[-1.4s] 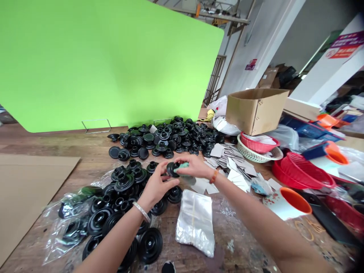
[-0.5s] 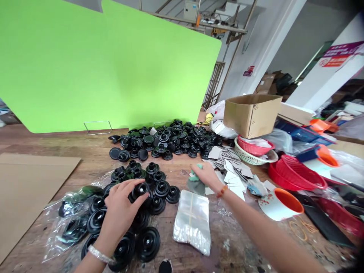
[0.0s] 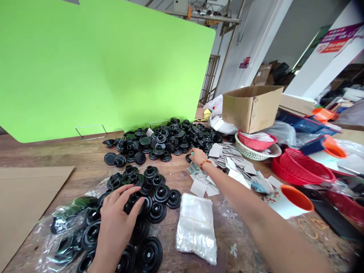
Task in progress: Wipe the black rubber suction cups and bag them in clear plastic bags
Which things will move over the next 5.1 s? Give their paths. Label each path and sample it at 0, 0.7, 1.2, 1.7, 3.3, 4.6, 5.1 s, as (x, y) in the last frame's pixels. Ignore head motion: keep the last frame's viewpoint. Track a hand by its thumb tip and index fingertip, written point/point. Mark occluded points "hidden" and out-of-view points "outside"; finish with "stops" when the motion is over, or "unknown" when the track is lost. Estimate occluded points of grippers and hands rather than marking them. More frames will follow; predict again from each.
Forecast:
green and grey cloth: (195, 166) (170, 204) (184, 214) (170, 163) (196, 225) (209, 200) (209, 200)
black rubber suction cup: (189, 158) (170, 218) (156, 205) (166, 226) hidden hidden hidden
black rubber suction cup: hidden hidden hidden (163, 156) (168, 214) (172, 217) (179, 229)
left hand: (141, 197)/(140, 189) (180, 223)/(175, 205) (162, 214)/(162, 203) (161, 236)/(175, 218) (178, 213)/(173, 206) (183, 235)/(171, 203) (184, 245)/(179, 212)
right hand: (188, 154)/(189, 152) (178, 193)/(168, 191) (178, 193)/(181, 206) (163, 157)/(164, 152) (190, 196)/(188, 215) (176, 226)/(169, 211) (180, 238)/(177, 222)

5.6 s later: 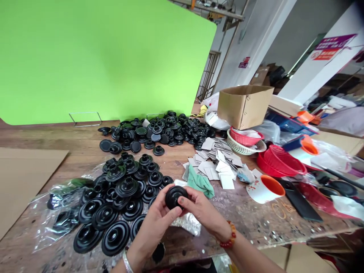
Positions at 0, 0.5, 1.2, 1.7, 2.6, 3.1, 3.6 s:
green and grey cloth: (199, 182) (195, 180) (160, 191) (176, 161) (164, 162) (180, 189) hidden
black rubber suction cup: (177, 197) (170, 200) (169, 206) (144, 180) hidden hidden hidden
black rubber suction cup: hidden hidden hidden (169, 144) (156, 179) (149, 175) (150, 173)
left hand: (181, 205)/(176, 185) (179, 212)/(167, 187) (178, 206)/(178, 197) (148, 187)/(153, 179) (163, 186)/(155, 166) (152, 177)/(147, 163) (146, 177)/(147, 168)
right hand: (179, 200)/(174, 197) (193, 183)/(193, 173) (173, 183)/(168, 191) (169, 147)/(167, 143) (166, 160)/(161, 151) (176, 158)/(179, 174) unknown

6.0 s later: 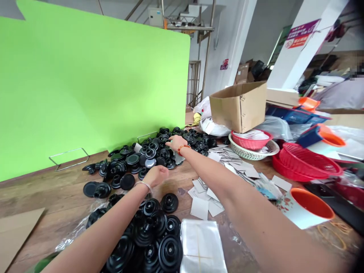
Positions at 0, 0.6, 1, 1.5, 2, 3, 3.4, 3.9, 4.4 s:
green and grey cloth: (178, 155) (195, 172) (194, 223) (205, 207) (202, 162) (192, 209) (203, 217) (196, 180) (191, 158)
black rubber suction cup: (169, 144) (173, 179) (182, 216) (154, 199) (156, 206) hidden hidden hidden hidden
black rubber suction cup: hidden hidden hidden hidden (195, 147) (183, 214) (183, 196) (174, 187) (183, 192)
right hand: (166, 143)/(169, 140) (184, 160)/(181, 160) (195, 193)/(183, 197) (195, 188)/(194, 182) (193, 148)/(195, 145) (180, 191)/(178, 191) (183, 182)/(179, 189) unknown

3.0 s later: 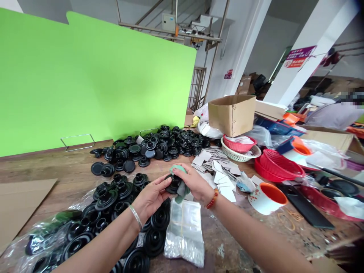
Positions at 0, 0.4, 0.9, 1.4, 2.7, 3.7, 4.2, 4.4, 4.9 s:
green and grey cloth: (181, 182) (188, 191) (187, 167) (185, 151) (193, 171) (179, 172) (193, 178) (199, 176) (191, 185)
black rubber suction cup: (173, 184) (175, 174) (168, 173) (175, 178) stops
black rubber suction cup: hidden hidden hidden (145, 160) hidden (177, 186) (158, 168) (157, 183) hidden
left hand: (175, 179)/(176, 174) (173, 169)/(174, 164) (172, 161)/(171, 161) (172, 155)/(174, 158) unknown

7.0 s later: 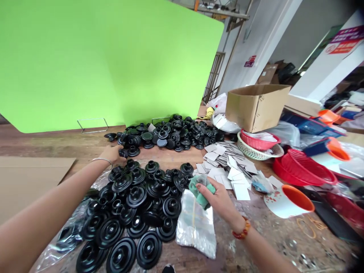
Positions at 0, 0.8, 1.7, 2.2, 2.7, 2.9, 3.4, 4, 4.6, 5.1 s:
green and grey cloth: (202, 190) (195, 191) (198, 178) (190, 183) (203, 191) (209, 187) (207, 181) (211, 230) (230, 253) (218, 254)
black rubber suction cup: (123, 153) (119, 154) (184, 194) (176, 194) (170, 185) hidden hidden hidden hidden hidden
black rubber suction cup: hidden hidden hidden hidden hidden hidden (116, 144) (181, 216) (211, 255) (185, 244)
left hand: (129, 147)/(128, 144) (119, 143)/(120, 142) (194, 195)/(189, 183) (186, 190)/(184, 188) (176, 190)/(171, 178) (138, 147)/(135, 144) (130, 148)/(125, 142) (193, 235)/(187, 202) (225, 268)/(214, 239) (193, 253)/(192, 234)
right hand: (198, 186)/(200, 191) (190, 189)/(191, 191) (192, 167)/(184, 170) (184, 181)/(180, 182) (205, 169)/(210, 186) (214, 170)/(216, 187) (213, 170)/(208, 171) (195, 206)/(183, 206) (230, 236)/(208, 229) (214, 233)/(192, 232)

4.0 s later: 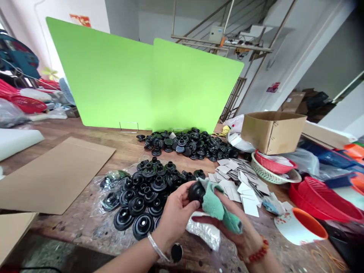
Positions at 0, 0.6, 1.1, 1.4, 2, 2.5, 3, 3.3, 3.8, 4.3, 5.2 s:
green and grey cloth: (217, 206) (229, 235) (219, 232) (215, 240) (251, 224) (257, 229) stops
stack of clear plastic bags: (204, 227) (204, 227) (204, 227) (204, 227) (204, 227) (205, 213) (210, 211) stops
single clear plastic bag: hidden hidden hidden hidden hidden hidden hidden hidden (216, 241) (195, 265) (190, 253)
black rubber suction cup: (197, 193) (215, 230) (196, 217) (189, 211) (173, 189) hidden hidden hidden hidden hidden hidden
left hand: (205, 204)/(202, 185) (225, 235)/(219, 218) (202, 225)/(202, 212) (194, 219)/(194, 207) (175, 200)/(177, 188) (173, 227)/(169, 205) (175, 216)/(171, 197) (174, 225)/(171, 205) (181, 234)/(184, 231) (189, 236)/(188, 237) (180, 233)/(178, 240)
right hand: (208, 188)/(198, 190) (231, 221)/(214, 218) (219, 214)/(201, 215) (213, 209)/(201, 226) (252, 226)/(252, 213) (199, 231)/(196, 212) (215, 231)/(211, 215) (220, 220)/(216, 217) (232, 251)/(223, 244) (201, 247)/(197, 223) (195, 206)/(190, 200)

